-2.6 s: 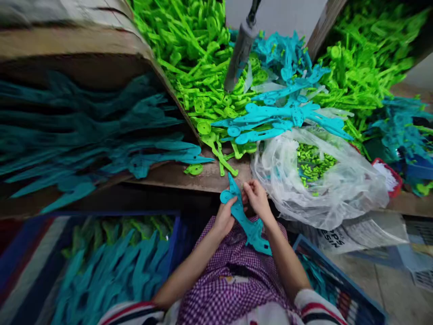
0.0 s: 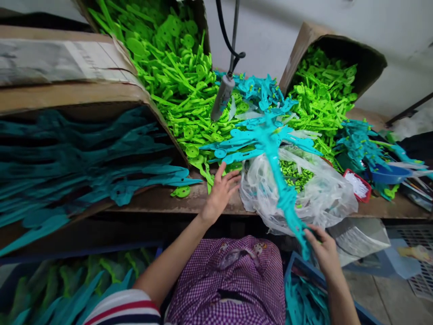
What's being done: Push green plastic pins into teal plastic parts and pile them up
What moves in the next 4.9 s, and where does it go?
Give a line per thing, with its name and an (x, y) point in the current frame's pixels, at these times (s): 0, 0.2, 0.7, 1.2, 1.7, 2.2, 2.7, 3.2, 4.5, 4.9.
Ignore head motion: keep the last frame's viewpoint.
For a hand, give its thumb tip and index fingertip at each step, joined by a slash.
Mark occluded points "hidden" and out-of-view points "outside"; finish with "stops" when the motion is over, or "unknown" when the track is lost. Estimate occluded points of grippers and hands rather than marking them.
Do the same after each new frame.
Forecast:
teal plastic bow-shaped part: (285, 194) (302, 131) (269, 90) (269, 90) (269, 90) (269, 90) hidden hidden hidden hidden
teal plastic bow-shaped part: (265, 117) (265, 117) (265, 117) (265, 117) (265, 126) (284, 121) (267, 173) (270, 168) (269, 195) (271, 193)
left hand: (221, 180)/(229, 168) (234, 202)/(236, 194) (236, 206)/(240, 195) (235, 206)/(240, 196) (234, 208)/(239, 201) (235, 211)/(239, 202) (226, 194)/(230, 194) (218, 179)/(230, 180) (217, 211)/(223, 218) (221, 214)/(226, 220)
right hand: (305, 232)/(302, 229) (310, 167)/(312, 160) (281, 87)/(285, 86) (250, 148)/(251, 137) (263, 129)/(256, 120) (272, 132)/(264, 122) (257, 203)/(250, 191) (286, 183)/(286, 183) (228, 219)/(226, 215) (230, 222)/(225, 218)

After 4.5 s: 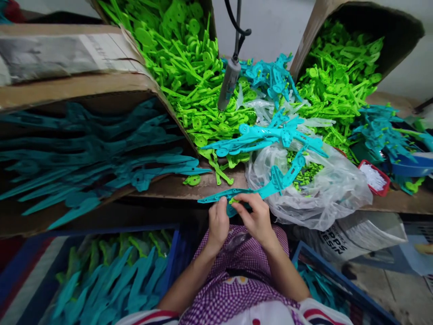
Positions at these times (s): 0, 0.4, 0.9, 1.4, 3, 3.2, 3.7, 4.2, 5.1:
teal plastic bow-shaped part: (276, 183) (278, 182) (279, 183) (248, 192) (284, 65) (284, 65) hidden hidden hidden
teal plastic bow-shaped part: (271, 134) (271, 134) (271, 134) (271, 134) (271, 134) (270, 132) (294, 168) (268, 207) (269, 203)
small green plastic pin: (231, 201) (233, 202) (205, 201) (183, 200) hidden hidden hidden hidden hidden
left hand: (226, 198)/(231, 204) (229, 200)/(234, 206) (232, 204)/(237, 207) (195, 205)/(194, 204) (237, 176)/(244, 163) (254, 137)/(253, 118) (255, 183)/(259, 182) (219, 207)/(222, 202) (218, 191)/(222, 184)
right hand: (235, 205)/(233, 201) (237, 208)/(232, 204) (238, 210)/(231, 205) (306, 194)/(304, 189) (306, 70)/(302, 76) (300, 122)/(295, 120) (317, 165)/(306, 157) (280, 205)/(276, 193) (294, 160)/(295, 161)

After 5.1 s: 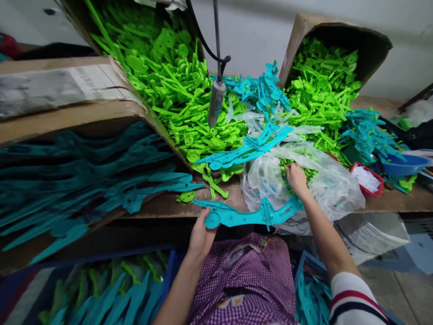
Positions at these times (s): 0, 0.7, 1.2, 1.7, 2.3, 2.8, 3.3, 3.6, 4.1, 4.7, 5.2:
teal plastic bow-shaped part: (265, 214) (260, 210) (262, 212) (255, 214) (249, 216) (234, 221) (240, 217) (240, 217) (240, 217) (237, 227) (289, 137)
small green plastic pin: hidden hidden (213, 203) (201, 206) (191, 211) (167, 217) (179, 216) (180, 215) (182, 216) (159, 219) hidden
small green plastic pin: hidden hidden hidden hidden hidden (292, 192) hidden hidden hidden (290, 200) (345, 192)
left hand: (210, 206)/(215, 199) (202, 196)/(212, 193) (206, 199)/(216, 194) (192, 203)/(201, 200) (181, 209)/(192, 201) (153, 213)/(169, 207) (165, 210)/(177, 207) (167, 211)/(179, 207) (170, 213)/(180, 208) (145, 214)/(159, 208) (222, 193)/(224, 185)
right hand: (287, 168)/(288, 168) (220, 204)/(214, 200) (218, 211)/(211, 208) (287, 180)/(285, 180) (292, 174)/(291, 174) (294, 193)/(293, 193) (282, 195)/(281, 198) (277, 193)/(278, 197) (272, 194)/(273, 195) (295, 200)/(293, 187) (337, 197)/(339, 199)

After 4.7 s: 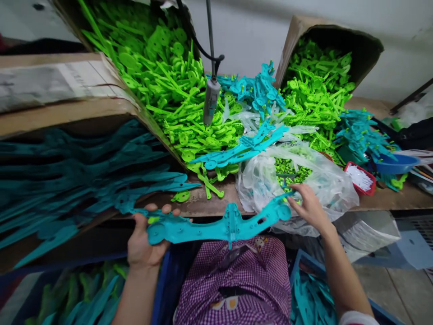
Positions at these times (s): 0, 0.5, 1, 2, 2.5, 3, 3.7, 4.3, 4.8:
teal plastic bow-shaped part: (232, 227) (284, 137) (261, 80) hidden hidden hidden hidden hidden hidden
teal plastic bow-shaped part: (245, 144) (245, 144) (245, 144) (255, 202) (244, 215) (248, 215) (249, 211) stops
small green plastic pin: (285, 200) (339, 191) hidden hidden hidden hidden hidden hidden hidden
left hand: (138, 215)/(152, 208) (218, 193)/(220, 185) (223, 205)/(223, 193) (233, 222)/(237, 211) (192, 203)/(197, 200) (201, 205)/(188, 197) (208, 204)/(192, 191) (208, 206)/(194, 192) (210, 208)/(195, 193)
right hand: (290, 199)/(288, 187) (331, 195)/(333, 198) (268, 77)/(265, 90) (272, 192)/(266, 189) (258, 235)/(248, 238) (280, 179)/(279, 180) (206, 199)/(202, 196) (200, 202)/(201, 198) (201, 200)/(203, 200)

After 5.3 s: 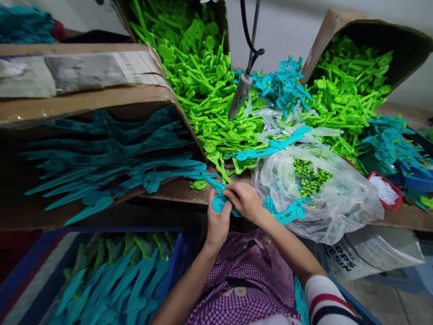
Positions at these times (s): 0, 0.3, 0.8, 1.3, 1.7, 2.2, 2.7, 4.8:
teal plastic bow-shaped part: (269, 209) (258, 211) (258, 211) (258, 212) (264, 212) (261, 211) (260, 213) hidden
left hand: (231, 198)/(219, 183) (220, 195)/(211, 185) (219, 196)/(208, 183) (220, 197)/(207, 186) (229, 199)/(214, 187) (227, 201)/(212, 189) (224, 202)/(211, 192) (220, 210)/(220, 204)
right hand: (223, 193)/(223, 189) (283, 186)/(281, 180) (303, 184)/(301, 183) (310, 196)/(310, 189) (303, 202)/(302, 201) (295, 201)/(293, 199) (293, 199)/(291, 198) unknown

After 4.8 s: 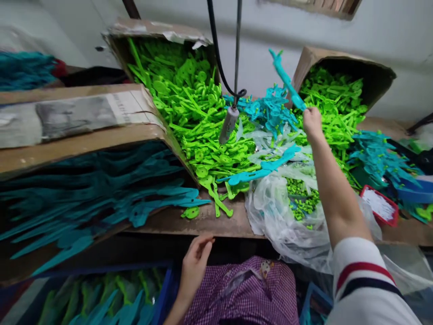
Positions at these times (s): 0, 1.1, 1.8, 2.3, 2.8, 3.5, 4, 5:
teal plastic bow-shaped part: (267, 168) (275, 182) (242, 258) (251, 235) (251, 239) (251, 237) (254, 236) (247, 238)
small green plastic pin: hidden hidden hidden hidden hidden hidden (205, 217) (193, 216)
left hand: (212, 243)/(213, 236) (259, 201)/(271, 185) (198, 277)/(214, 214) (230, 234)/(225, 221) (217, 228)/(211, 221) unknown

